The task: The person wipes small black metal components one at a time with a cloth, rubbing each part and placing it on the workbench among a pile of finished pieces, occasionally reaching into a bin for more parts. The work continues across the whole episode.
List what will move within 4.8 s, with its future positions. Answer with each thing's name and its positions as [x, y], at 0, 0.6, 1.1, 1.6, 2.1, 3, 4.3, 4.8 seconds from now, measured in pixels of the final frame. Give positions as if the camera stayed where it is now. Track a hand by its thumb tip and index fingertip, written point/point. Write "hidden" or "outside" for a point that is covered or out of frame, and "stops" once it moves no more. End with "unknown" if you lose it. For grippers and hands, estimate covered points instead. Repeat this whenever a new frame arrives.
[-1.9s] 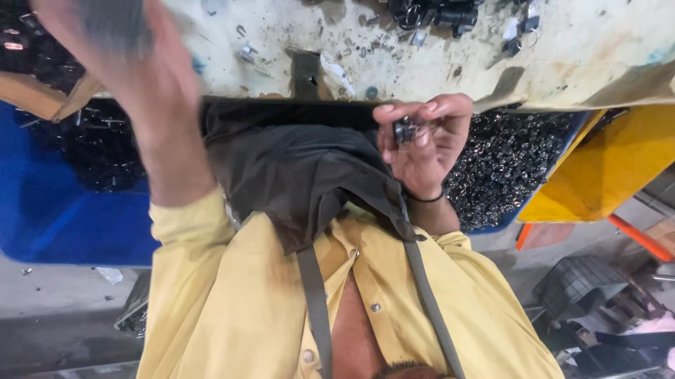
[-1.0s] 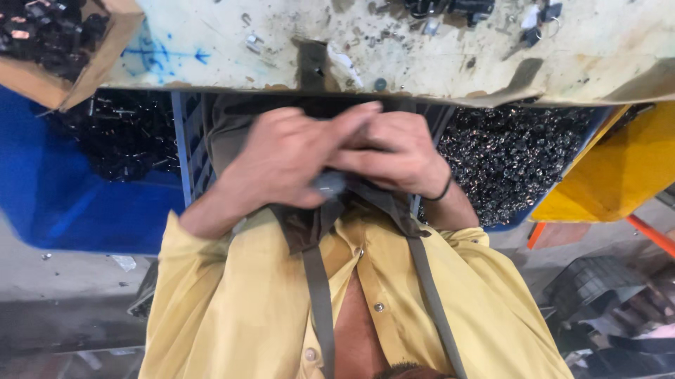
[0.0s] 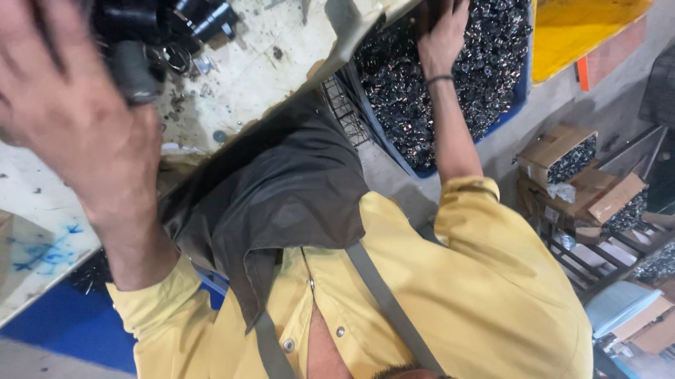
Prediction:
black lock barrel: hidden [17, 80] [237, 197] hidden hidden hidden hidden hidden
small black switch cap: hidden hidden hidden hidden hidden hidden [277, 53] [268, 116]
left hand: [115, 100]/[62, 23] [83, 127]/[0, 68] [276, 200]/[250, 177] [295, 225]/[238, 152] [296, 242]/[271, 170] [156, 116]/[129, 93] [125, 282]/[69, 280] [95, 159]/[67, 145]
right hand: outside [542, 3]/outside [343, 118]/[338, 104] [276, 213]/[267, 204] [291, 227]/[277, 219] [288, 130]/[261, 115] [305, 49]/[267, 26] [285, 103]/[267, 109]

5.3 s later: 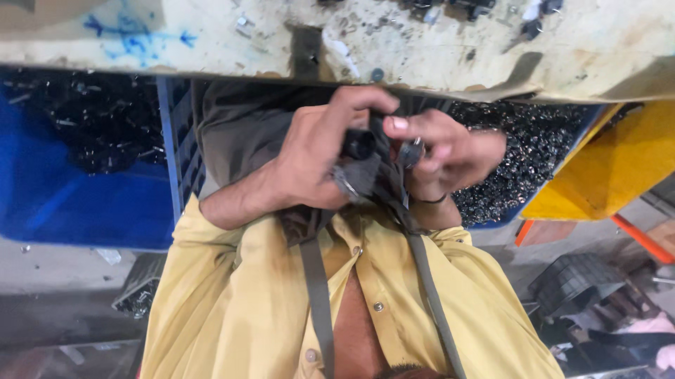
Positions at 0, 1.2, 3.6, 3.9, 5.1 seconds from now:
small black switch cap: hidden hidden [392, 109] [400, 107] [364, 147]
right hand: [433, 163]/[440, 147] [457, 111]/[436, 91] [409, 113]/[393, 98] [424, 93]/[401, 88] [368, 150]/[382, 146]

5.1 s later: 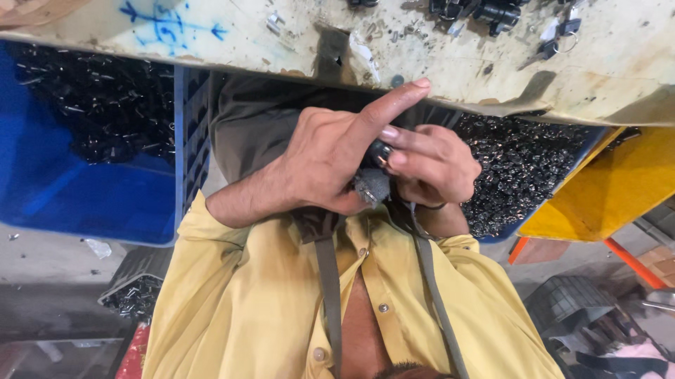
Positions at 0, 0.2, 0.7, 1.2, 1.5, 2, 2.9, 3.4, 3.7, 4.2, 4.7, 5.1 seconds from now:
small black switch cap: hidden hidden hidden [475, 93] [459, 86] [442, 98] [418, 150] hidden hidden hidden hidden hidden
left hand: [379, 182]/[403, 87] [364, 191]/[406, 89] [268, 158]/[276, 77] outside [246, 14]/outside [250, 1]/outside [377, 141]/[383, 82] [360, 182]/[401, 107] [293, 178]/[330, 100] [412, 46]/[490, 6] outside [502, 14]/outside
right hand: [384, 156]/[399, 153] [375, 158]/[384, 149] [463, 123]/[468, 101] [496, 100]/[482, 62] [473, 98]/[462, 60] [460, 99]/[450, 85] [431, 167]/[441, 149] [372, 167]/[382, 156] [365, 172]/[369, 153] unknown

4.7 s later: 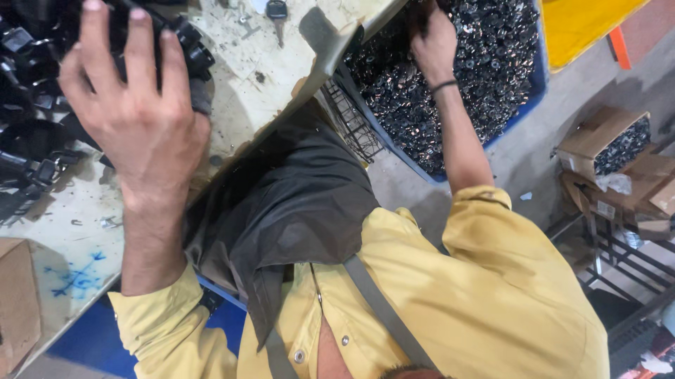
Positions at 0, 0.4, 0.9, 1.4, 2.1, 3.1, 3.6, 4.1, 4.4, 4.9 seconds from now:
black lock barrel: hidden [54, 147] [260, 218] [252, 212] hidden hidden hidden hidden hidden hidden
black lock barrel: hidden hidden hidden hidden hidden [160, 241] [204, 227] hidden hidden hidden
black lock barrel: hidden hidden hidden hidden hidden hidden hidden [2, 302] [199, 206] hidden
small black switch cap: hidden hidden [336, 119] [255, 208] hidden hidden hidden hidden hidden hidden
small black switch cap: hidden hidden hidden hidden [273, 117] [235, 161] [219, 198] hidden hidden hidden
small black switch cap: hidden hidden hidden hidden hidden hidden hidden [210, 152] [233, 128] [218, 229]
left hand: [151, 95]/[157, 55] [111, 121]/[94, 95] [281, 192]/[265, 182] [278, 214]/[233, 172] [170, 324]/[75, 304] [200, 227]/[170, 224] [233, 216]/[198, 211] [19, 287]/outside [215, 200]/[180, 193] [237, 216]/[163, 177]
right hand: outside outside [351, 110]/[345, 107] [268, 200]/[263, 200] [275, 102]/[250, 96] [242, 146]/[236, 140] [231, 202]/[229, 185] [210, 135]/[186, 146] [240, 113]/[213, 115] [230, 216]/[217, 221]

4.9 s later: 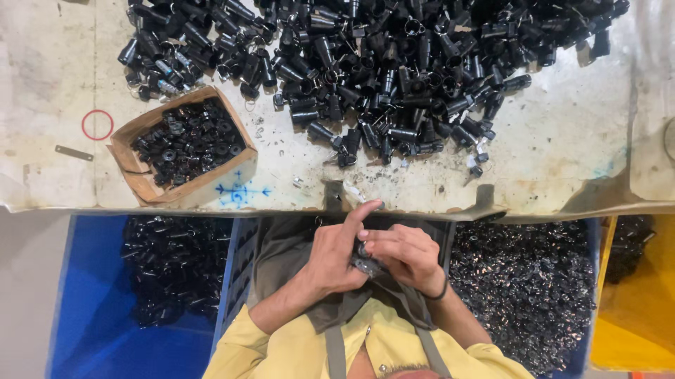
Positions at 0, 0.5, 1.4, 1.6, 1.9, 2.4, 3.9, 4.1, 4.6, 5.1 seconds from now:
black lock barrel: hidden hidden hidden hidden hidden hidden [315, 267] [336, 266] [363, 266] hidden
small black switch cap: hidden hidden hidden hidden [389, 322] [392, 308] hidden [401, 243] [376, 264] hidden
left hand: [367, 254]/[374, 199] [372, 267]/[392, 212] [295, 289]/[311, 248] [321, 266]/[337, 244] [316, 260]/[333, 235] [313, 262]/[330, 238] [337, 271]/[329, 254] [359, 278]/[352, 251] [374, 280]/[378, 225] [372, 289]/[382, 222]
right hand: [373, 249]/[374, 244] [375, 261]/[376, 253] [340, 321]/[322, 306] [322, 349]/[300, 317] [332, 320]/[301, 312] [336, 306]/[305, 299] [384, 335]/[359, 308] [423, 245]/[392, 235] [384, 271]/[390, 263] [374, 278]/[376, 267]

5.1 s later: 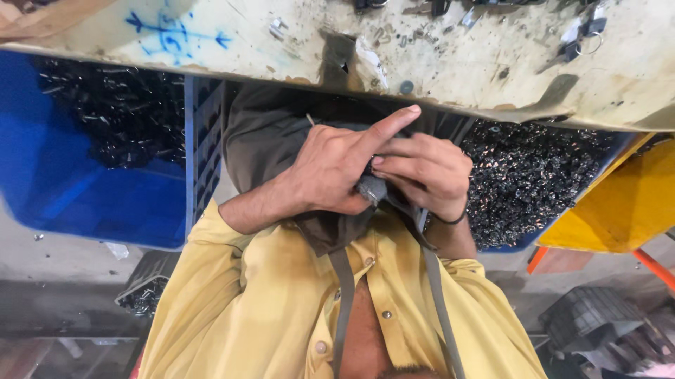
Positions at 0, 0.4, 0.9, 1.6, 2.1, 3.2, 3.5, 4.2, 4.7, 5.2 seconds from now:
small black switch cap: hidden hidden [419, 105] [435, 144] [384, 162] hidden hidden hidden hidden hidden
left hand: [370, 186]/[408, 107] [311, 196]/[355, 114] outside [395, 164]/[381, 127] [380, 197]/[423, 108] [373, 8]/outside [338, 25]/outside [357, 191]/[414, 104] [270, 49]/outside [308, 54]/[307, 27]
right hand: [375, 175]/[382, 165] [354, 172]/[341, 165] [446, 111]/[411, 88] [455, 157]/[454, 138] [388, 168]/[396, 161] [459, 120]/[423, 109] [454, 140]/[442, 113] [373, 170]/[372, 157] [445, 96]/[404, 99] [437, 130]/[423, 119]

